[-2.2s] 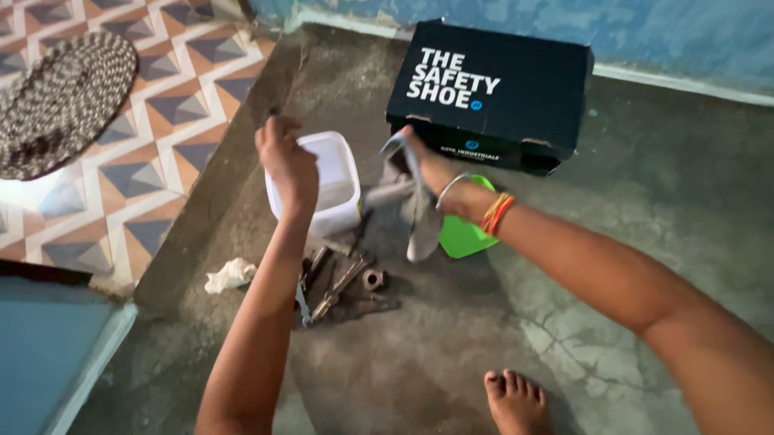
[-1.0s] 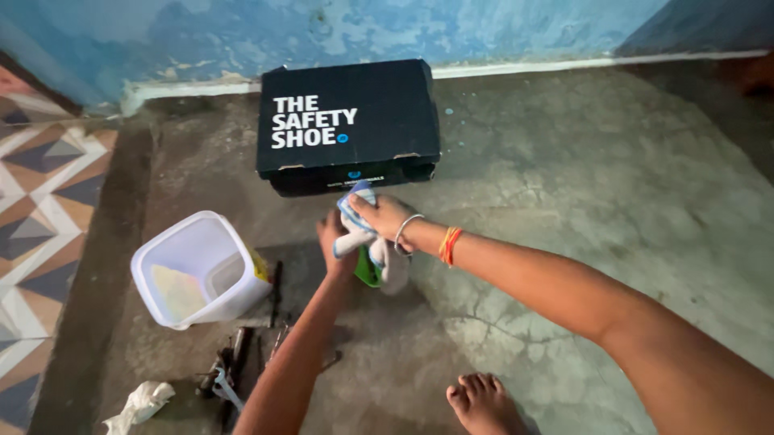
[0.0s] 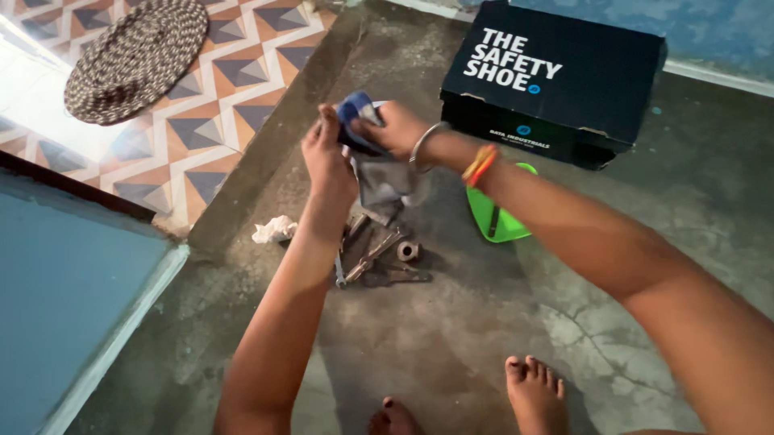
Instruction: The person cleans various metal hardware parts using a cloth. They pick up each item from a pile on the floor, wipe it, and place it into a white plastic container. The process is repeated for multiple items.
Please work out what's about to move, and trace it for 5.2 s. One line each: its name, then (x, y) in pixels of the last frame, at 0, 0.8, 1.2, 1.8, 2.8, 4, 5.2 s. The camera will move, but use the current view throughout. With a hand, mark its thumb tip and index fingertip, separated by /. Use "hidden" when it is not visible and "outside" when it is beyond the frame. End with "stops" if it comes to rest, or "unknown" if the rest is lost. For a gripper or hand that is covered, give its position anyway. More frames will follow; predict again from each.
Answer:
blue and grey cloth: (377, 163) (407, 126) (403, 124) (412, 133) (419, 186) (434, 179) (364, 199)
short dark metal bolt: (352, 141) (374, 154) (379, 168) (377, 152) hidden (358, 158) hidden
round rusty metal collar: (409, 251) (409, 251) (409, 251) (409, 251) (409, 251) (399, 201) hidden
left hand: (320, 104)/(339, 108) (365, 165)/(367, 154) (372, 163)/(376, 161) (363, 147)/(377, 142) (356, 245)/(360, 211) (400, 219)/(394, 187) (305, 169)/(330, 150)
right hand: (348, 127)/(359, 134) (392, 126)/(408, 108) (391, 121)/(399, 108) (408, 115)/(411, 122) (418, 154)/(408, 159) (448, 156)/(433, 166) (356, 196)/(339, 175)

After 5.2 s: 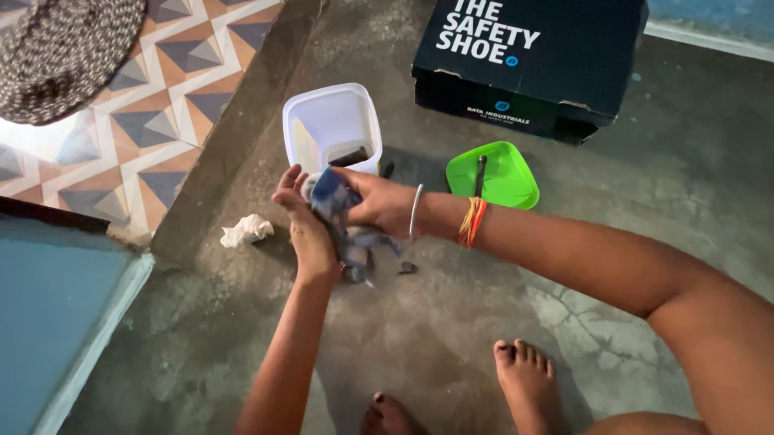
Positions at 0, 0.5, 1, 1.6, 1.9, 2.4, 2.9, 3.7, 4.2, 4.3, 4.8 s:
blue and grey cloth: (342, 220) (351, 226) (323, 239) (323, 245) (303, 233) (362, 174) (316, 212) (342, 212) (315, 190) (319, 185) (344, 139)
round rusty metal collar: hidden hidden (288, 229) (283, 213) (277, 210) (265, 206) (302, 213) (301, 200) (303, 178) (309, 177) (335, 174)
left hand: (274, 198)/(302, 168) (274, 207)/(319, 170) (254, 210)/(282, 173) (258, 205)/(288, 196) (257, 207)/(295, 202) (219, 198)/(250, 187) (251, 200)/(299, 180) (268, 193)/(299, 165) (282, 185)/(299, 169) (291, 186)/(309, 169) (320, 166)/(328, 154)
right hand: (334, 219)/(314, 196) (312, 167)/(309, 191) (296, 224)/(276, 222) (310, 230)/(288, 217) (297, 228)/(302, 219) (385, 113)/(343, 136) (322, 209)/(319, 196) (324, 199)/(313, 187) (309, 212)/(308, 163) (311, 199)/(316, 170) (337, 139)/(347, 131)

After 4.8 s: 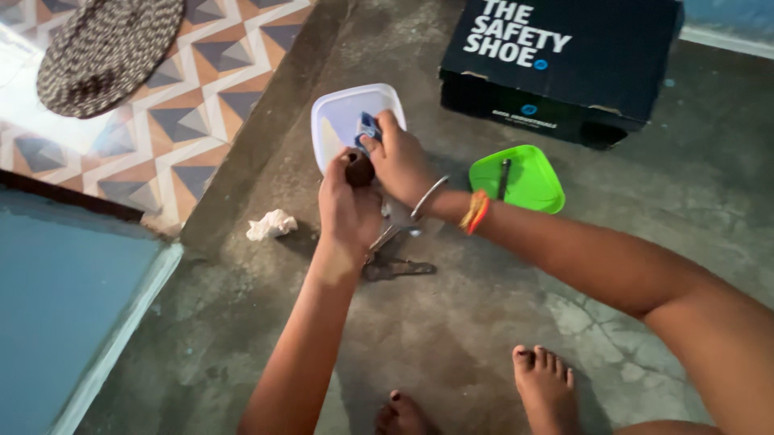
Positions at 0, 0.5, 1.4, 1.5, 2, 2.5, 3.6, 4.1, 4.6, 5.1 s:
blue and grey cloth: (369, 133) (375, 110) (383, 161) (383, 159) (381, 155) (347, 107) (393, 214) (441, 189) (429, 200) (428, 206)
round rusty metal collar: (358, 168) (355, 148) hidden hidden hidden (351, 159) stops
left hand: (345, 159)/(353, 147) (360, 120)/(360, 128) (354, 123)/(355, 122) (356, 122)/(358, 120) (346, 115)/(352, 117) (350, 124)/(342, 119) (323, 241)/(316, 201) (353, 242)/(351, 240) (378, 275)/(377, 270) (385, 278)/(389, 270)
right hand: (363, 132)/(372, 125) (369, 106)/(375, 88) (361, 113)/(360, 111) (361, 108)/(359, 108) (364, 102)/(362, 104) (359, 102)/(356, 96) (410, 213)/(400, 208) (436, 141)/(433, 160) (425, 155)/(423, 165) (416, 168)/(411, 187)

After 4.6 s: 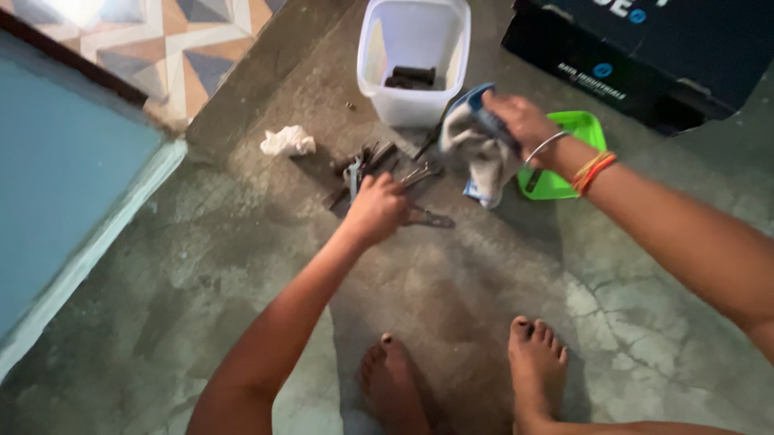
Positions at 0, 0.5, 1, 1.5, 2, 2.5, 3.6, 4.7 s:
blue and grey cloth: (479, 145) (476, 152) (464, 144) (438, 84) (457, 50) (424, 40) outside (421, 146)
flat dark ring wrench: (423, 217) (418, 216) (381, 163) (400, 111) (412, 79) hidden (408, 67) (380, 88)
left hand: (402, 215)/(403, 210) (408, 220)/(413, 212) (398, 173)/(391, 175) (420, 114)/(419, 106) (420, 111)/(427, 124) (440, 105)/(444, 89) (434, 95)/(439, 100) (380, 80)/(415, 71)
right hand: (490, 93)/(482, 105) (475, 106)/(462, 127) (495, 80)/(460, 97) (431, 49)/(439, 63) outside (415, 34)/outside outside/(427, 6) (390, 101)/(397, 103)

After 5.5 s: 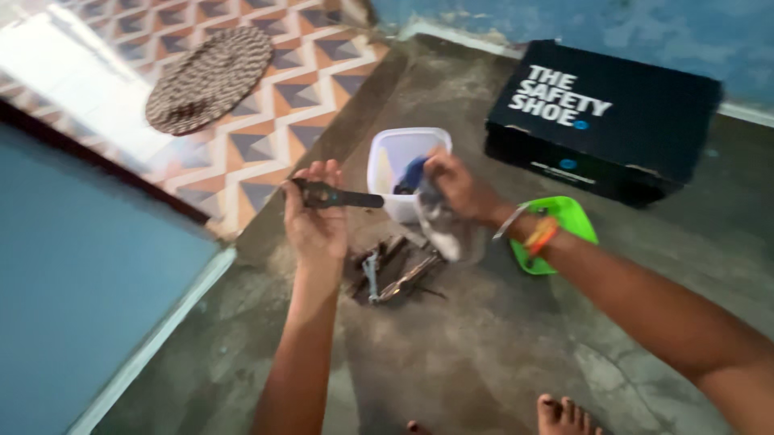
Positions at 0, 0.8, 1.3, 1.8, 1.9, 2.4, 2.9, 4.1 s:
blue and grey cloth: (438, 211) (391, 165) (396, 119) (386, 154) (393, 163) (404, 154) (393, 182) (481, 200)
flat dark ring wrench: (336, 196) (385, 195) hidden hidden hidden (435, 218) (382, 149) (402, 168)
left hand: (283, 185)/(304, 176) (333, 160)/(356, 123) (361, 131)/(406, 111) (356, 144)/(385, 116) (362, 148)/(392, 122) (419, 183)/(401, 163) (375, 182)/(367, 171) (407, 169)/(409, 169)
right hand: (430, 167)/(427, 171) (405, 139)/(396, 129) (402, 134)/(384, 90) (391, 168)/(383, 131) (399, 155)/(394, 132) (414, 123)/(409, 136) (396, 167)/(390, 162) (467, 175)/(467, 179)

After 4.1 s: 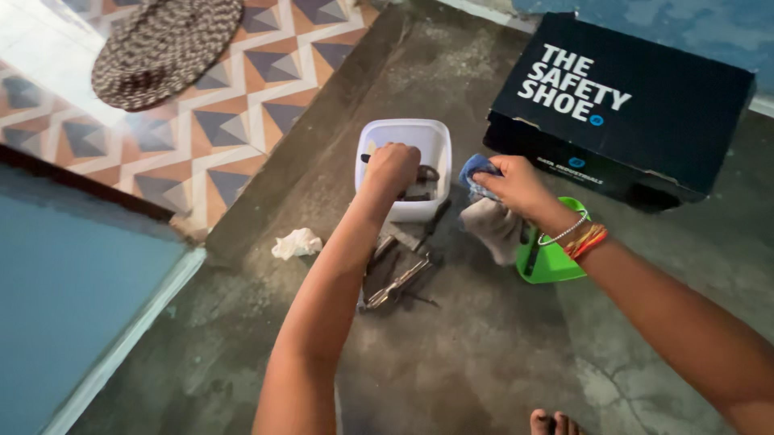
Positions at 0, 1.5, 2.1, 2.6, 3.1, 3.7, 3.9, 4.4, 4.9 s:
blue and grey cloth: (490, 208) (404, 239) (430, 248) (425, 258) (407, 245) (394, 263) (404, 276) (418, 256) (417, 269)
flat dark ring wrench: (402, 167) (367, 200) (367, 200) (367, 200) (367, 200) hidden hidden hidden hidden
thick rusty metal pin: (344, 254) (344, 254) (344, 254) (338, 250) (309, 255) (364, 220) (371, 216) (376, 203) (383, 188)
left hand: (407, 165)/(409, 164) (332, 233)/(343, 176) (331, 264)/(329, 245) (328, 266)/(325, 251) (292, 270)/(290, 254) (365, 258)/(363, 228) (371, 253)/(372, 227) (378, 251)/(370, 228) (369, 228)/(362, 202)
right hand: (476, 179)/(474, 182) (391, 211)/(374, 208) (416, 222)/(416, 232) (408, 239)/(417, 247) (417, 213)/(407, 224) (399, 220)/(382, 228) (424, 257)/(394, 231) (404, 270)/(382, 237) (407, 215)/(392, 217)

